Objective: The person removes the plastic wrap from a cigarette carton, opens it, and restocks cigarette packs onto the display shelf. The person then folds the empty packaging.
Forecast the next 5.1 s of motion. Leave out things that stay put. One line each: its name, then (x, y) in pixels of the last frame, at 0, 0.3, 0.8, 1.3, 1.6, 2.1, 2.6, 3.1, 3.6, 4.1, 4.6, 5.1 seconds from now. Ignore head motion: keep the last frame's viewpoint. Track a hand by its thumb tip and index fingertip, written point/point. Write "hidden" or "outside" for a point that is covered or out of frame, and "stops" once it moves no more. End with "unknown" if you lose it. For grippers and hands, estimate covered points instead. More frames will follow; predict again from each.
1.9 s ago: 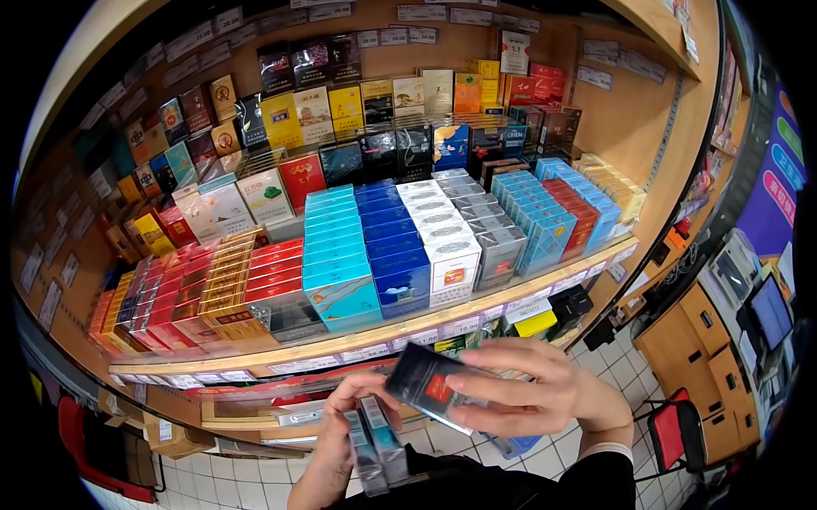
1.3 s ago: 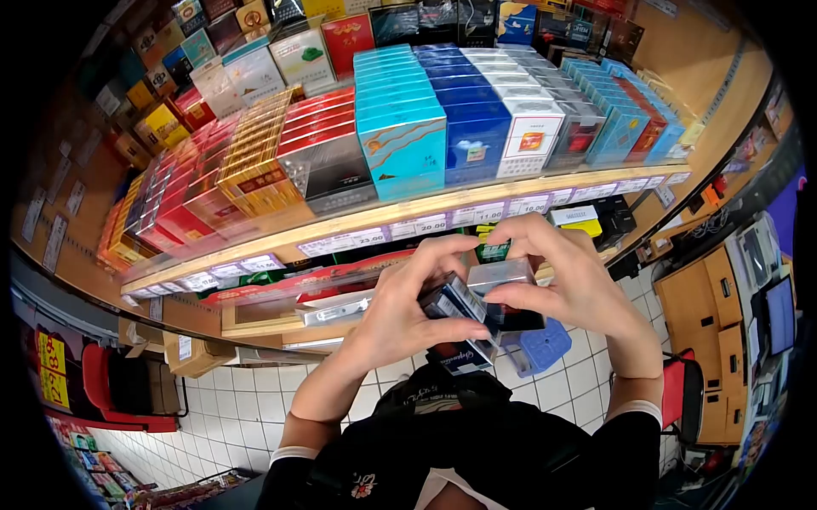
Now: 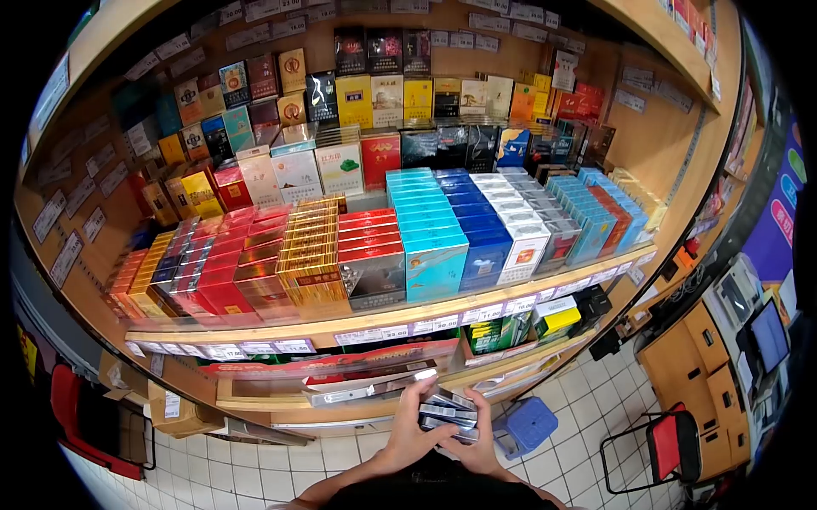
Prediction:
stack of dark cigarette packs: (448, 416) (457, 407) (417, 422) (414, 439) (454, 424) (522, 387) (519, 382) (516, 384) (598, 340) (606, 120) (628, 139) (624, 145)
left hand: (454, 428)/(430, 378) (436, 443)/(417, 374) (435, 445)/(409, 398) (424, 458)/(408, 400) (461, 447)/(436, 375) (492, 348)/(517, 360) (490, 348)/(509, 354) (480, 356)/(499, 357) (497, 370)/(520, 363) (492, 403)/(496, 391) (500, 396)/(498, 390) (506, 392)/(501, 384)
right hand: (437, 440)/(466, 393) (439, 437)/(477, 383) (415, 456)/(439, 384) (412, 460)/(409, 410) (460, 445)/(449, 395) (543, 401)/(537, 347) (547, 396)/(537, 342) (545, 397)/(536, 354) (622, 350)/(605, 299) (620, 144)/(620, 94) (630, 154)/(630, 124) (633, 162)/(627, 130)

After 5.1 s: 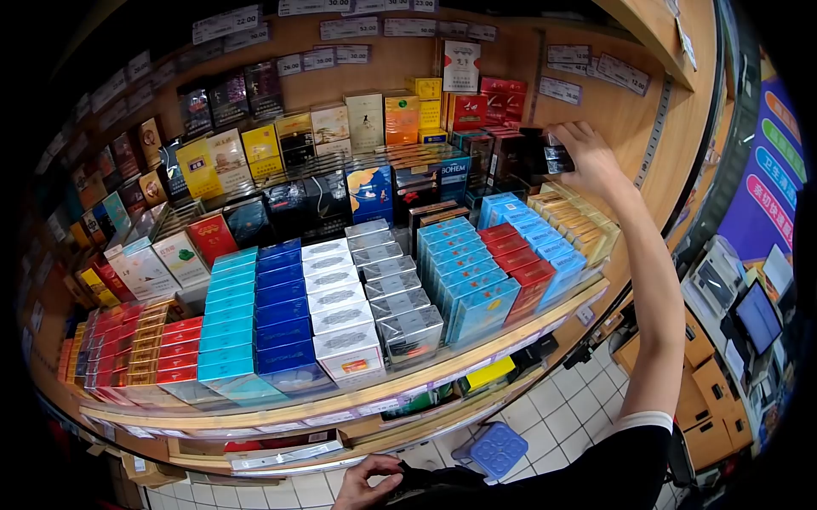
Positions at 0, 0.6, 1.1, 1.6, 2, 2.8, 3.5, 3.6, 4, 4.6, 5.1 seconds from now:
stack of dark cigarette packs: (551, 153) (566, 174) (553, 167) (562, 179) (569, 189) (555, 206) hidden hidden hidden hidden hidden
empty dark Septwolves cigarette carton with white lining: (286, 450) (286, 450) (286, 450) (286, 450) (286, 450) (286, 450) (285, 453) (298, 472) outside outside outside
left hand: (400, 477)/(397, 466) (409, 477)/(406, 468) (411, 481)/(409, 473) (416, 478)/(413, 469) (424, 472)/(420, 463) (382, 454)/(373, 446) (316, 458)/(296, 442) (318, 474)/(295, 460) outside unknown
right hand: (566, 175)/(553, 132) (604, 184)/(579, 153) (550, 161)/(539, 138) (555, 170)/(546, 163) (557, 173)/(550, 177) (451, 444)/(441, 445) (397, 496)/(387, 498) (385, 505)/(375, 506) outside outside unknown

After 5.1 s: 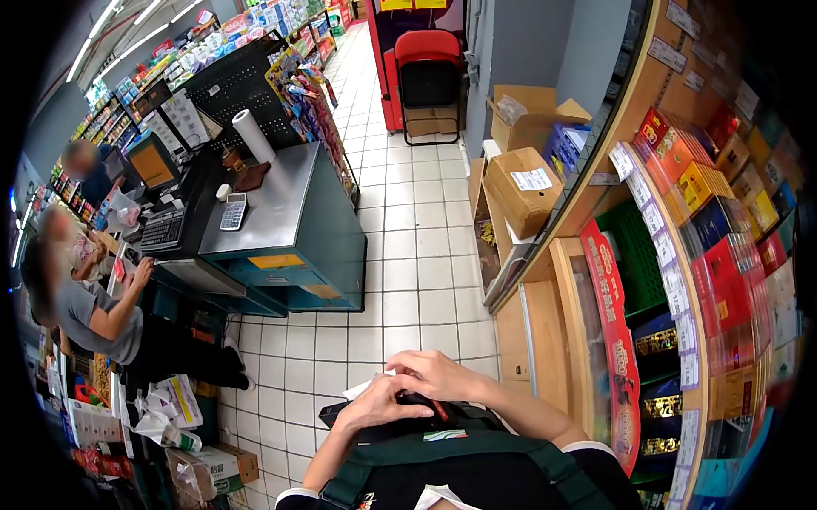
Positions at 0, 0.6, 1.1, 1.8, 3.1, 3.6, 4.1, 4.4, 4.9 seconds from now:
empty dark Septwolves cigarette carton with white lining: (389, 408) (412, 396) (367, 410) (340, 421) (277, 436) (266, 422) (282, 429) (277, 448) (274, 478)
left hand: (429, 415)/(424, 393) (414, 412)/(400, 402) (377, 430)/(374, 423) (359, 445)/(352, 436) (213, 465)/(208, 447) (258, 497)/(258, 486) (244, 465)/(246, 457) (249, 493)/(266, 477) outside
right hand: (397, 380)/(392, 368) (426, 406)/(429, 396) (406, 408)/(395, 409) (376, 422)/(374, 421) (327, 405)/(310, 402) (330, 383)/(323, 369) (335, 396)/(326, 389) (321, 401)/(312, 396) (299, 459)/(287, 457)

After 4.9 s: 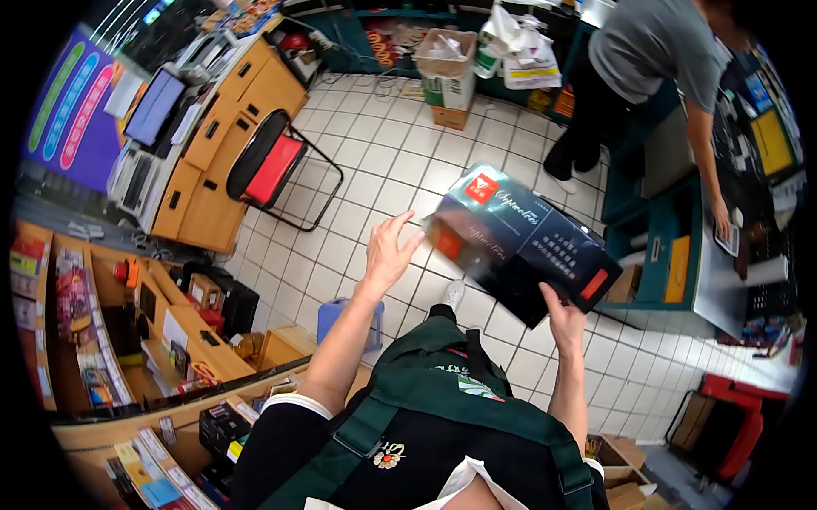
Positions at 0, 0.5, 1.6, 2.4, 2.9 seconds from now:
empty dark Septwolves cigarette carton with white lining: (521, 242) (348, 234) (220, 220) (231, 267) (248, 300)
left hand: (422, 234)/(414, 216) (328, 260)/(338, 245) (216, 255)/(227, 241) (251, 301)/(260, 297) (288, 330)/(287, 341)
right hand: (540, 290)/(545, 274) (393, 263)/(367, 253) (243, 186)/(243, 195) (220, 235)/(229, 236) (241, 275)/(249, 273)

